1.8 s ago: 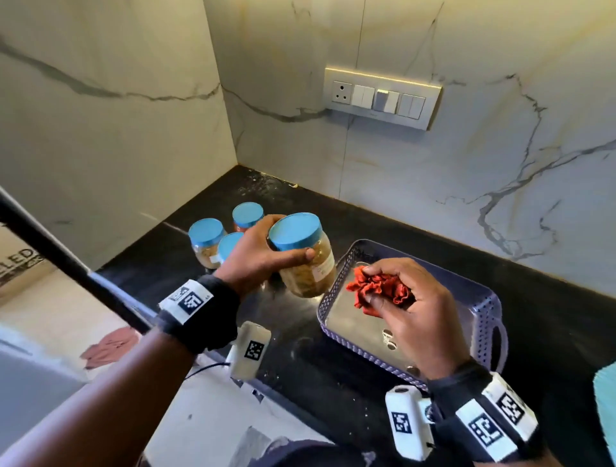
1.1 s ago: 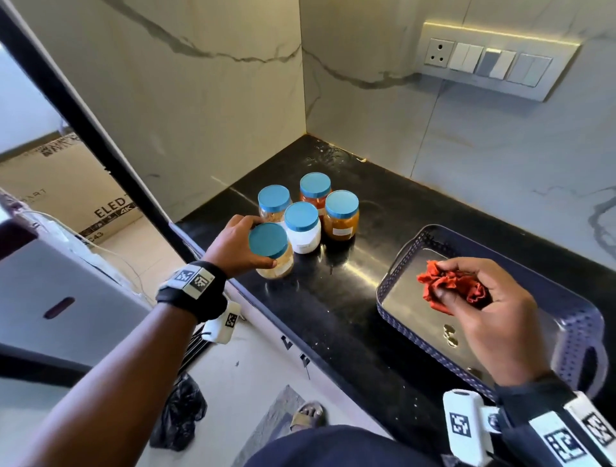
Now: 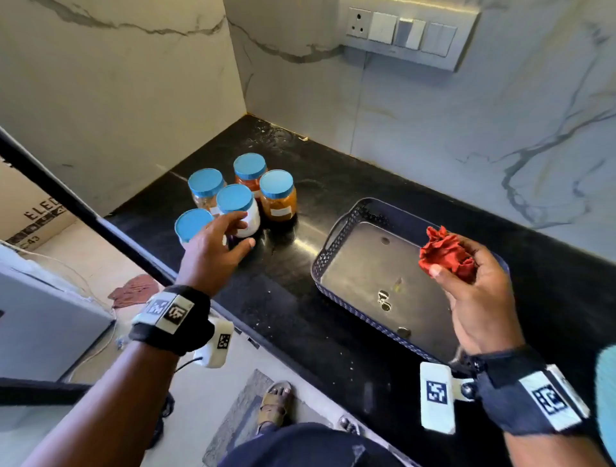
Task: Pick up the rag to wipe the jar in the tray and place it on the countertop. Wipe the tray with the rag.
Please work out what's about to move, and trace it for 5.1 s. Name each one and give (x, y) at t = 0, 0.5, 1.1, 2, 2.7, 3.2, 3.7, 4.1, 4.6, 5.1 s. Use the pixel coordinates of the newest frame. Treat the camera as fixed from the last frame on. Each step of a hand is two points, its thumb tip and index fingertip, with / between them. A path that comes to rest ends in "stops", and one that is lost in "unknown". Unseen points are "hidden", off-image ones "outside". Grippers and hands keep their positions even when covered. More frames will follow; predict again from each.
red rag: (447, 255) (498, 279) (450, 236) (430, 260) (413, 254) (344, 244) (338, 283) (401, 258) (340, 254) (449, 279)
purple perforated plastic tray: (404, 284) (406, 276) (395, 287) (394, 292) (396, 295) (406, 295) (406, 294) (396, 288) (395, 281) (385, 280)
left hand: (248, 242)/(239, 213) (357, 217)/(354, 210) (340, 228)/(351, 207) (341, 234)/(339, 227) (338, 242)/(337, 238) (342, 238)/(338, 236) (339, 242)/(337, 234) (334, 238)/(335, 232) (329, 237)/(326, 229) (327, 234)/(323, 230)
right hand: (425, 269)/(441, 238) (492, 280)/(499, 266) (445, 251)/(445, 230) (437, 255)/(427, 252) (420, 251)/(430, 254) (352, 242)/(354, 242) (348, 282)/(347, 280) (409, 264)/(406, 267) (342, 256)/(351, 254) (456, 272)/(465, 275)

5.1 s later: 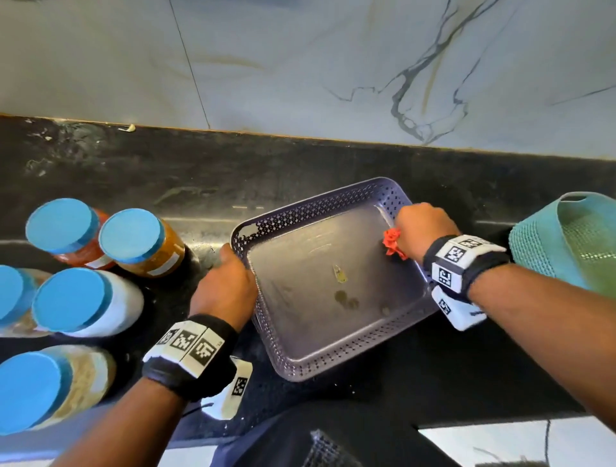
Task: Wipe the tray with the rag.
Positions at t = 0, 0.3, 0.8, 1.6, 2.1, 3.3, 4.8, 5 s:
red rag: (394, 243) (366, 244) (373, 225) (309, 336) (303, 250) (308, 240) (368, 263) (299, 328)
purple perforated plastic tray: (337, 277) (342, 278) (340, 283) (344, 287) (354, 315) (368, 299) (362, 295) (363, 295)
left hand: (249, 265)/(239, 261) (254, 273)/(243, 275) (249, 275)/(240, 278) (248, 275)/(242, 273) (259, 293)/(229, 297) (271, 309)/(250, 304) (268, 310)/(253, 300) (268, 307)/(248, 299)
right hand: (398, 234)/(405, 231) (362, 240)/(375, 238) (371, 225)/(380, 223) (315, 327)/(304, 323) (313, 251)/(294, 248) (319, 241)/(323, 244) (369, 260)/(375, 255) (315, 325)/(316, 321)

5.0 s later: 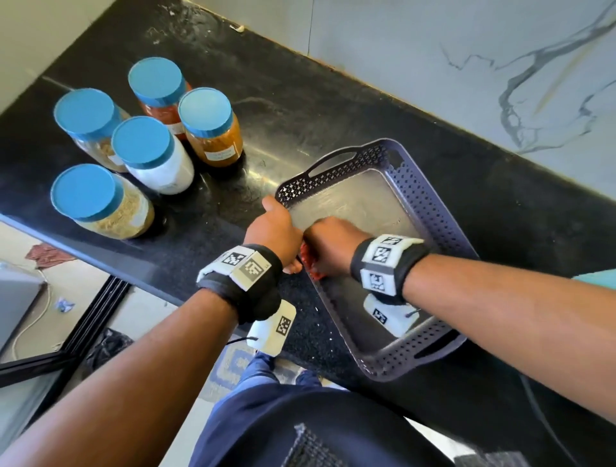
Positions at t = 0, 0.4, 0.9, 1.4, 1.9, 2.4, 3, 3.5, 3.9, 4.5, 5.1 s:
red rag: (308, 259) (333, 205) (353, 193) (373, 262) (359, 243) (339, 334) (334, 299) (451, 305) (341, 272) (317, 238) (336, 207)
purple perforated plastic tray: (380, 258) (381, 261) (382, 263) (371, 250) (368, 241) (381, 249) (378, 240) (387, 237) (388, 246) (397, 227) (384, 242)
left hand: (289, 228)/(276, 214) (291, 230)/(284, 217) (291, 226)/(287, 215) (289, 219)/(279, 203) (307, 240)/(294, 223) (302, 225)/(297, 201) (302, 222)/(296, 194) (309, 223)/(306, 201) (327, 226)/(313, 216) (313, 251)/(298, 232) (279, 241)/(283, 232)
right hand: (323, 265)/(326, 259) (341, 206)/(347, 204) (359, 197)/(367, 199) (379, 269)/(380, 260) (367, 244)/(370, 241) (353, 327)/(347, 328) (343, 294)/(336, 287) (445, 301)/(450, 296) (350, 282)/(351, 267) (331, 250)/(320, 242) (350, 212)/(350, 212)

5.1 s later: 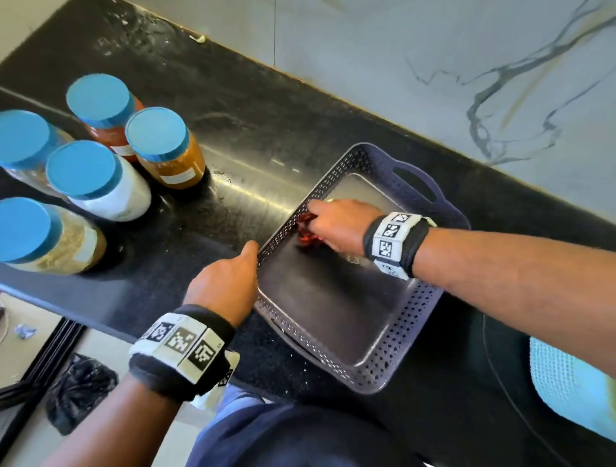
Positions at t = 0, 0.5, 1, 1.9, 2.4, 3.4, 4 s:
red rag: (307, 229) (271, 274) (349, 198) (291, 319) (360, 249) (332, 297) (261, 243)
purple perforated plastic tray: (358, 266) (361, 261) (356, 264) (368, 279) (363, 258) (331, 266) (331, 264)
left hand: (247, 270)/(251, 259) (245, 268)/(249, 260) (243, 263)/(246, 256) (245, 265)/(248, 261) (250, 261)/(247, 259) (262, 263)/(215, 216) (220, 331)/(223, 319)
right hand: (322, 235)/(322, 234) (291, 278)/(294, 274) (359, 202)/(369, 204) (321, 312)/(316, 313) (377, 252)/(377, 252) (345, 296)/(345, 293) (273, 244)/(271, 241)

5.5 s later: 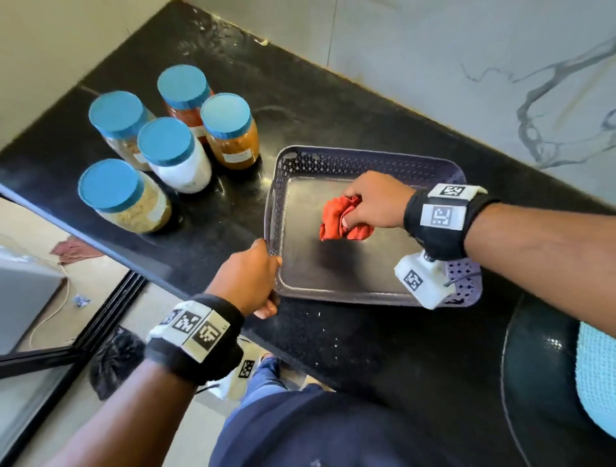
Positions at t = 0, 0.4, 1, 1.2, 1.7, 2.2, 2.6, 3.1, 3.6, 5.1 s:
red rag: (343, 219) (326, 193) (295, 199) (314, 238) (305, 182) (317, 196) (296, 230) (310, 199) (302, 219) (315, 268)
purple perforated plastic tray: (371, 227) (387, 229) (388, 231) (389, 230) (394, 230) (397, 224) (403, 224) (397, 220) (396, 223) (387, 214)
left hand: (276, 260)/(267, 268) (306, 240)/(290, 210) (297, 241)/(290, 190) (300, 241)/(278, 188) (305, 251)/(305, 202) (309, 250)/(303, 194) (312, 259)/(304, 217) (305, 251)/(299, 190) (301, 250)/(297, 190) (292, 255)/(290, 236)
right hand: (348, 226)/(349, 225) (330, 200)/(327, 198) (303, 207)/(309, 206) (323, 237)/(320, 239) (309, 193)/(307, 186) (323, 212)/(319, 205) (315, 229)/(307, 231) (324, 210)/(325, 210) (319, 224)/(309, 227) (316, 270)/(312, 261)

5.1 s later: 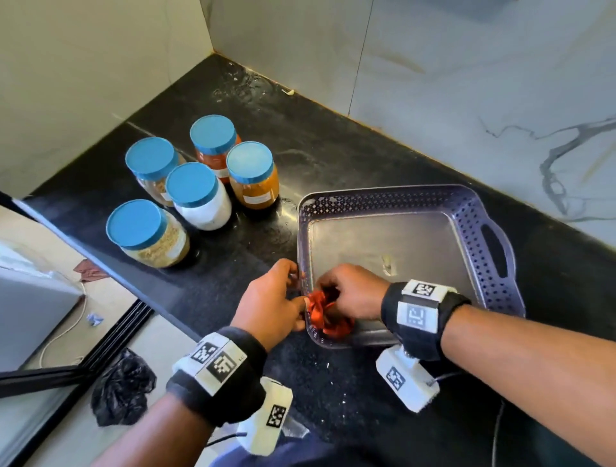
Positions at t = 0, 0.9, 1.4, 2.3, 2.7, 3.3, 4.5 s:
red rag: (325, 314) (328, 336) (326, 329) (341, 331) (435, 345) (341, 317) (344, 336)
purple perforated plastic tray: (402, 264) (413, 281) (410, 273) (404, 273) (399, 277) (400, 266) (403, 262)
left hand: (303, 300)/(302, 280) (306, 299)/(304, 291) (307, 293)/(306, 286) (304, 289)/(303, 282) (292, 282)/(299, 278) (296, 273)/(302, 268) (336, 285)/(325, 272)
right hand: (327, 316)/(322, 307) (344, 340)/(331, 334) (328, 332)/(326, 333) (348, 326)/(343, 327) (447, 335)/(439, 345) (356, 318)/(345, 317) (362, 341)/(356, 343)

